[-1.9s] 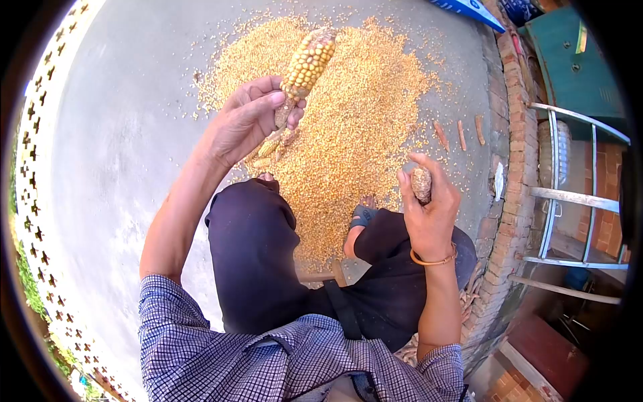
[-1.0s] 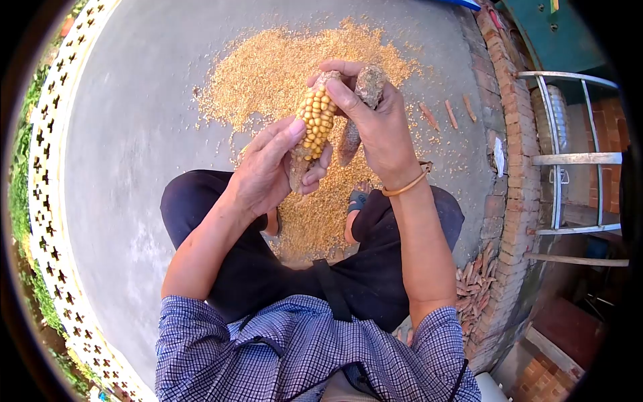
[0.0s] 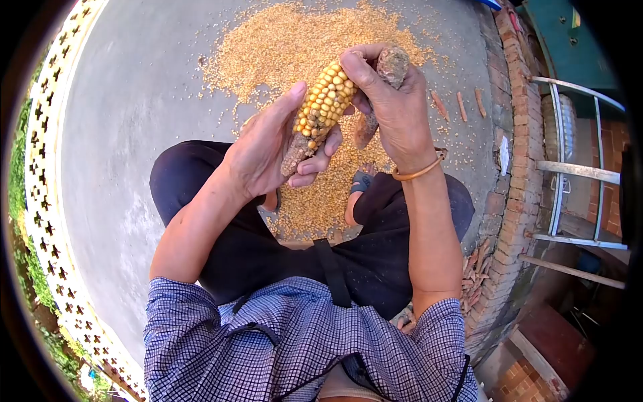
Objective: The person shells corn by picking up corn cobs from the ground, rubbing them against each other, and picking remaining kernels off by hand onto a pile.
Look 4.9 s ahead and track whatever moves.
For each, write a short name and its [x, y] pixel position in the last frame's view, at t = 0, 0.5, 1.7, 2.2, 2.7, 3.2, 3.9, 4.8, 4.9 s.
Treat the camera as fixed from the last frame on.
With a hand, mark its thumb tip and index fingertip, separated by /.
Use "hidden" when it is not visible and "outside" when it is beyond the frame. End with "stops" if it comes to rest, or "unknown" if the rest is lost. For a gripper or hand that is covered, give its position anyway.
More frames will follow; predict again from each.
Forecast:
corn ear with yellow kernels: [320, 111] [323, 108] [325, 139] [310, 122] [320, 114] [329, 130] [324, 115] [322, 137] [322, 139]
bare brown corn cob: [380, 95] [386, 102] [350, 85] [352, 118] [382, 123] [354, 88] [367, 116] [333, 106] [337, 92]
left hand: [299, 79]/[347, 108] [306, 93]/[344, 113] [322, 160]/[318, 132] [330, 145]/[317, 123] [327, 135]/[314, 111] [320, 137]/[316, 113] [349, 146]/[338, 125] [346, 147]/[341, 123] [345, 150]/[343, 128]
right hand: [351, 57]/[345, 60] [388, 42]/[366, 50] [332, 86]/[339, 99] [312, 104]/[326, 96] [365, 63]/[353, 73] [334, 85]/[343, 100] [332, 79]/[339, 67] [310, 96]/[326, 78] [322, 96]/[334, 98]

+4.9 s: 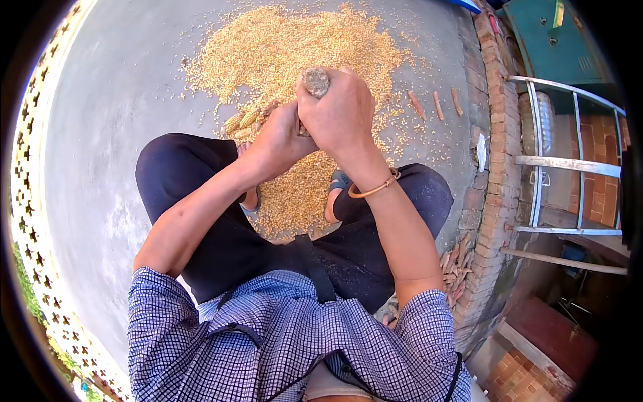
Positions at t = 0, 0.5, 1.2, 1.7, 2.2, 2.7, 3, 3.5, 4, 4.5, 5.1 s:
corn ear with yellow kernels: [302, 128] [314, 104] [304, 133] [301, 103] [311, 130] [307, 112] [310, 129] [315, 100] [315, 138] [307, 113] [319, 109]
bare brown corn cob: [316, 83] [357, 102] [320, 86] [351, 103] [328, 75] [342, 109] [330, 85] [381, 94] [324, 83] [353, 107] [378, 105]
left hand: [324, 138]/[322, 119] [328, 131]/[325, 118] [320, 141]/[325, 109] [323, 123]/[320, 109] [325, 145]/[328, 118] [329, 133]/[323, 122] [325, 141]/[323, 116] [326, 116]/[326, 106] [325, 152]/[322, 125] [326, 132]/[325, 119] [331, 131]/[331, 115]
right hand: [303, 87]/[314, 89] [345, 52]/[332, 68] [305, 90]/[320, 91] [303, 87]/[313, 73] [311, 73]/[327, 85] [303, 104]/[323, 92] [311, 92]/[330, 90] [344, 67]/[341, 70] [311, 89]/[329, 97] [308, 95]/[327, 79] [391, 46]/[360, 63]

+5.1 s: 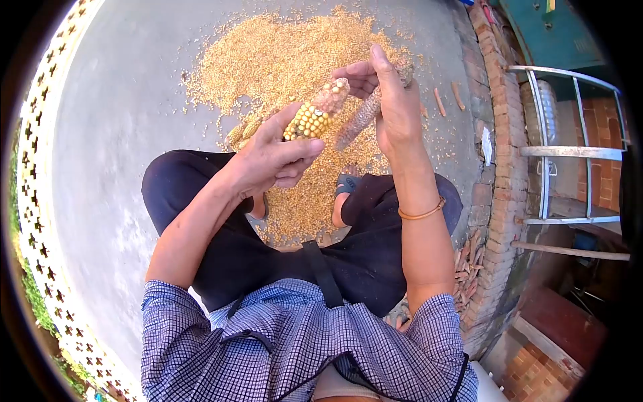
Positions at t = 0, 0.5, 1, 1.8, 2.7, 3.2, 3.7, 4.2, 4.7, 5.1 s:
corn ear with yellow kernels: [310, 120] [301, 135] [305, 127] [301, 123] [297, 126] [295, 132] [292, 112] [296, 139] [306, 122] [302, 144]
bare brown corn cob: [370, 111] [323, 114] [380, 107] [385, 110] [347, 116] [323, 134] [394, 109] [327, 136] [363, 106] [322, 95]
left hand: [323, 141]/[324, 124] [312, 149]/[309, 127] [317, 149]/[309, 137] [316, 145]/[305, 133] [312, 147]/[308, 133] [309, 151]/[303, 135] [299, 125]/[305, 116] [308, 161]/[320, 117] [317, 147]/[320, 118] [320, 153]/[323, 118]
right hand: [377, 49]/[348, 69] [302, 116]/[322, 101] [350, 58]/[347, 83] [359, 59]/[355, 79] [334, 117]/[324, 96] [335, 123]/[334, 120] [369, 69]/[370, 66] [295, 118]/[314, 114] [346, 65]/[332, 67] [301, 97]/[316, 110]

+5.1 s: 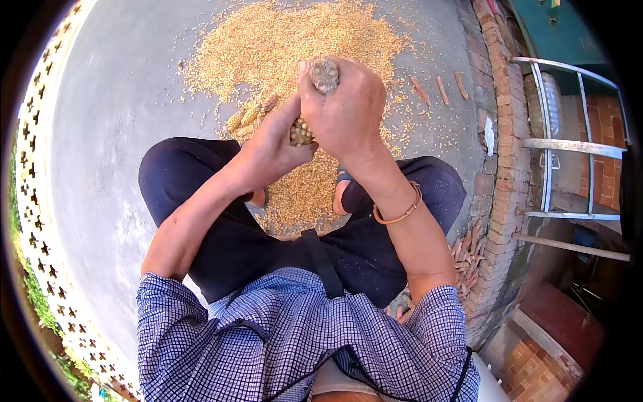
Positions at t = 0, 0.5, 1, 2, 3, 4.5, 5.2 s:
corn ear with yellow kernels: [302, 129] [304, 94] [312, 101] [307, 101] [300, 123] [304, 97] [298, 136]
bare brown corn cob: [323, 76] [329, 104] [363, 93] [337, 95] [330, 98] [366, 100] [318, 98]
left hand: [321, 138]/[325, 101] [318, 130]/[323, 104] [326, 128]/[329, 101] [320, 127]/[325, 104] [323, 139]/[327, 113] [323, 120]/[324, 89] [320, 151]/[321, 119]
right hand: [302, 79]/[317, 93] [294, 91]/[306, 71] [345, 44]/[332, 43] [294, 89]/[308, 59] [298, 87]/[320, 79] [330, 65]/[327, 68] [296, 90]/[314, 96]

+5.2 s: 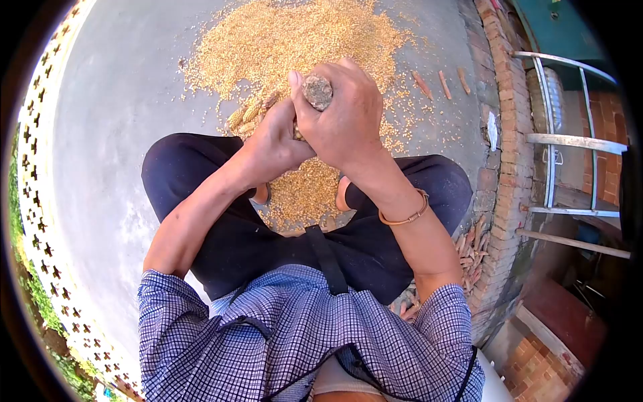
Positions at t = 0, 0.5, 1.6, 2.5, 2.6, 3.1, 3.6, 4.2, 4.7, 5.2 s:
corn ear with yellow kernels: [298, 131] [309, 99] [325, 116] [321, 106] [321, 100] [310, 93] [315, 109] [326, 124] stops
bare brown corn cob: [318, 92] [365, 94] [363, 71] [378, 88] [393, 93] [374, 99] [370, 99] [366, 100] stops
left hand: [321, 146]/[322, 114] [329, 119]/[328, 97] [342, 136]/[346, 109] [336, 133]/[339, 106] [334, 126]/[343, 101] [313, 100]/[334, 93] [301, 89]/[328, 101] [303, 112]/[333, 110] [306, 110]/[332, 106] [309, 118]/[333, 110]
right hand: [295, 85]/[314, 90] [324, 74]/[325, 60] [323, 57]/[337, 80] [354, 33]/[342, 49] [379, 31]/[363, 39] [342, 58]/[338, 50] [334, 68]/[332, 61] [325, 73]/[323, 72] [321, 75]/[321, 76] [321, 78]/[322, 82]

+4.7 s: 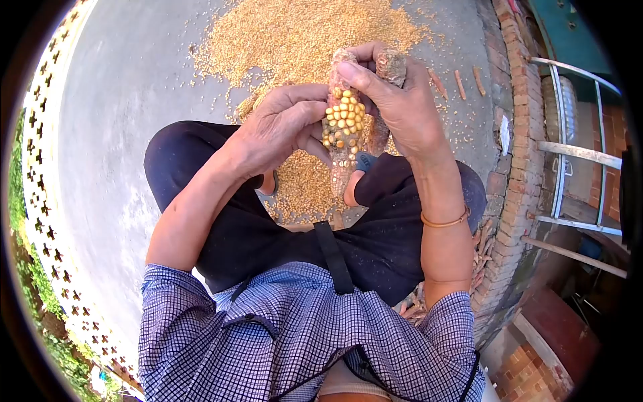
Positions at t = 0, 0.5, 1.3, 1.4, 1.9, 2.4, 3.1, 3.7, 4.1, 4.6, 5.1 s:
corn ear with yellow kernels: [344, 119] [346, 121] [350, 121] [353, 119] [345, 118] [350, 100] [335, 129] [331, 121] [353, 93] [336, 75] [348, 85]
bare brown corn cob: [385, 98] [384, 98] [384, 100] [386, 100] [382, 103] [390, 95] [353, 74] [351, 82] [423, 86] [353, 100] [416, 84]
left hand: [323, 103]/[350, 100] [326, 111]/[350, 104] [331, 116]/[356, 108] [330, 107]/[355, 107] [327, 110]/[349, 101] [355, 128]/[363, 80] [349, 147]/[351, 117] [352, 135]/[357, 110] [367, 125]/[368, 101] [344, 110]/[331, 71] [360, 119]/[371, 94]
right hand: [342, 66]/[341, 67] [342, 69]/[342, 74] [343, 73]/[345, 77] [347, 68]/[347, 72] [342, 68]/[347, 73] [367, 48]/[362, 56] [333, 72]/[355, 76] [326, 74]/[353, 87] [426, 27]/[408, 30] [319, 80]/[352, 15] [401, 31]/[387, 28]

